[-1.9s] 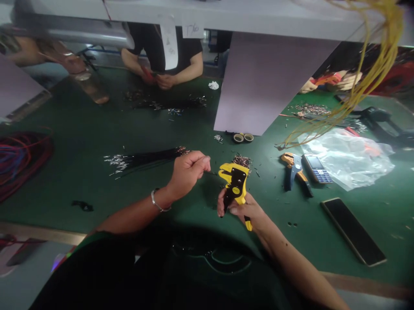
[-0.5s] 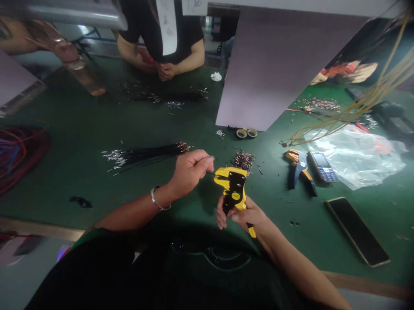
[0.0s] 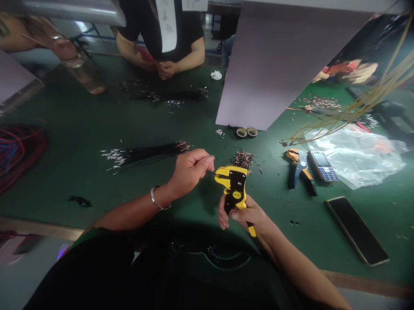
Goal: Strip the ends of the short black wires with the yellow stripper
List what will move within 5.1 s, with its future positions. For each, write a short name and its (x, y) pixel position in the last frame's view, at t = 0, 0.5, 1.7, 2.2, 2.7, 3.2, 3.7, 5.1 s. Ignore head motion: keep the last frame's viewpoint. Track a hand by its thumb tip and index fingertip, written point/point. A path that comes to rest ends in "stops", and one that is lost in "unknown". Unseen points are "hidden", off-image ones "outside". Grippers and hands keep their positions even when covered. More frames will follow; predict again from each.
yellow and black wire stripper: (237, 194) (237, 194) (233, 197) (218, 201) (219, 205) (217, 211) (221, 207) (240, 193)
short black wire: (212, 171) (212, 171) (206, 168) (195, 174) (194, 176) (195, 178) (195, 178) (198, 175)
left hand: (213, 157)/(211, 170) (213, 158)/(212, 171) (214, 152)/(207, 167) (214, 151)/(204, 163) (211, 152)/(204, 165) (214, 154)/(202, 166) (213, 154)/(202, 164) (213, 153)/(204, 161)
right hand: (231, 218)/(224, 210) (231, 217)/(225, 210) (225, 219)/(225, 214) (224, 218)/(226, 214) (224, 216)/(226, 213) (222, 218)/(220, 214) (227, 223)/(228, 218) (244, 221)/(235, 210)

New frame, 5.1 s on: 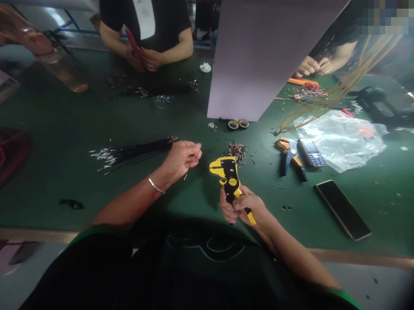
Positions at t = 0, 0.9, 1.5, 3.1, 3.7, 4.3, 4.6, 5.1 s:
yellow and black wire stripper: (232, 183) (236, 178) (252, 180) (230, 174) (232, 169) (245, 161) (242, 165) (226, 175)
short black wire: (190, 169) (193, 171) (189, 167) hidden hidden (207, 184) (212, 183) (219, 181)
left hand: (204, 146)/(195, 154) (207, 150)/(199, 158) (203, 142)/(194, 155) (221, 173)/(209, 183) (226, 183)/(220, 195) (225, 166)/(220, 171) (223, 181)/(227, 183) (222, 182)/(225, 185)
right hand: (237, 210)/(227, 200) (239, 205)/(229, 195) (247, 205)/(240, 192) (216, 188)/(218, 189) (223, 184)/(226, 175) (234, 178)/(235, 171) (231, 182)/(232, 177) (227, 186)/(225, 174)

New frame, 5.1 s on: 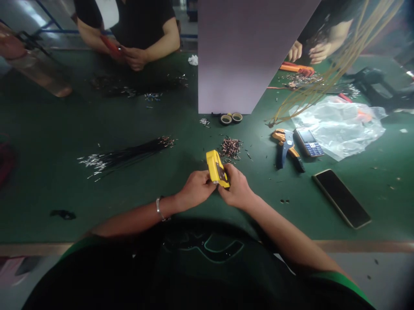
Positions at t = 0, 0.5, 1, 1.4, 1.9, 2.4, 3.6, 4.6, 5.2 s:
yellow and black wire stripper: (219, 173) (224, 170) (230, 166) (224, 169) (223, 171) (223, 172) (228, 163) stops
short black wire: (211, 181) (217, 178) (212, 175) (200, 181) (193, 187) (190, 184) (189, 186) (217, 181) (218, 182)
left hand: (216, 181)/(219, 184) (217, 180)/(218, 184) (214, 172)/(213, 174) (209, 167)/(210, 169) (208, 163)/(207, 165) (206, 161)/(205, 163) (208, 168)/(208, 169) (212, 183)/(216, 190) (215, 184)/(218, 192)

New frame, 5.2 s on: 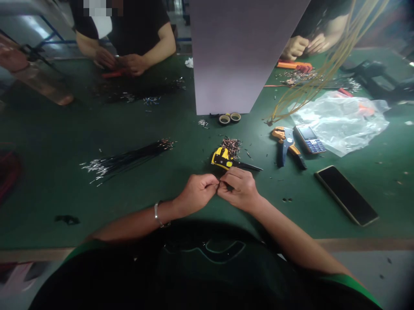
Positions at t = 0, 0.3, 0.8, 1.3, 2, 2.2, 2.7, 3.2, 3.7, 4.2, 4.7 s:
yellow and black wire stripper: (230, 164) (230, 164) (230, 164) (230, 163) (240, 159) (233, 157) (231, 170) (229, 177) (228, 182) stops
short black wire: (218, 183) (218, 182) (213, 177) (194, 190) (191, 188) (191, 188) (185, 184) (203, 170) (203, 173) stops
left hand: (214, 185)/(218, 193) (215, 184)/(218, 191) (215, 176)/(211, 177) (210, 169)/(208, 171) (205, 167)/(205, 168) (205, 166)/(204, 168) (201, 165)/(202, 165) (203, 169)/(201, 171) (202, 175)/(201, 172) stops
right hand: (224, 181)/(222, 189) (225, 180)/(222, 188) (233, 170)/(232, 174) (231, 171)/(234, 160) (244, 170)/(235, 162) (241, 174)/(225, 163) (239, 194)/(222, 175) (234, 201)/(219, 185) (231, 203)/(216, 190) (230, 205)/(217, 193) (230, 204)/(218, 193)

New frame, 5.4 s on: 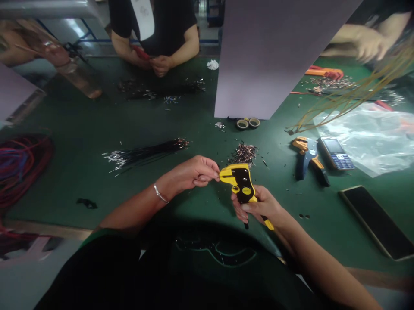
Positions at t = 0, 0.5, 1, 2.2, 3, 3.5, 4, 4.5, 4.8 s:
yellow and black wire stripper: (246, 189) (244, 189) (309, 169) (246, 181) (243, 189) (244, 191) (244, 194) (244, 191) (244, 189)
short black wire: (219, 177) (219, 175) (216, 166) (217, 169) (218, 175) stops
left hand: (218, 179)/(217, 176) (218, 176)/(217, 174) (215, 167)/(212, 168) (216, 169)/(214, 169) (217, 175)/(218, 175) stops
right hand: (242, 209)/(234, 199) (239, 206)/(236, 196) (273, 186)/(272, 176) (240, 207)/(233, 184) (241, 212)/(229, 196) (240, 212)/(234, 202) (238, 213)/(237, 207) (242, 214)/(240, 205) (244, 214)/(240, 203)

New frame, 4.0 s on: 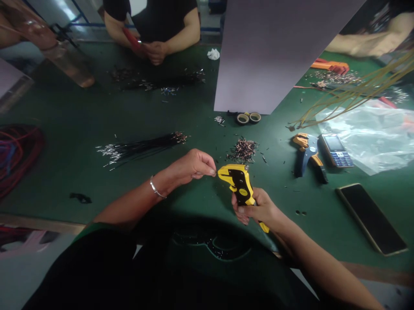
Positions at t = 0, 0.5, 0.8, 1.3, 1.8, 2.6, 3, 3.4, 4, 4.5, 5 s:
yellow and black wire stripper: (243, 191) (244, 188) (243, 186) (247, 184) (246, 182) (244, 185) (245, 183) (245, 183) (244, 181) (261, 172) (253, 171)
short black wire: (216, 173) (217, 172) (216, 171) (217, 170) (217, 168) (216, 167) stops
left hand: (214, 173)/(216, 173) (216, 173)/(216, 173) (215, 171)/(216, 171) (216, 170)/(216, 169) (216, 168)/(215, 167) (215, 166)/(214, 166) (216, 166)/(215, 167) (215, 166)/(214, 167) (214, 165)/(212, 166) (214, 159)/(210, 161) (217, 163)/(212, 165)
right hand: (236, 211)/(236, 204) (241, 211)/(238, 202) (243, 211)/(239, 200) (248, 211)/(242, 198) (247, 209)/(241, 197) (246, 211)/(239, 197) (246, 207)/(240, 194) (247, 207)/(240, 195) (246, 204)/(239, 193) (254, 193)/(248, 177) (249, 192)/(242, 177)

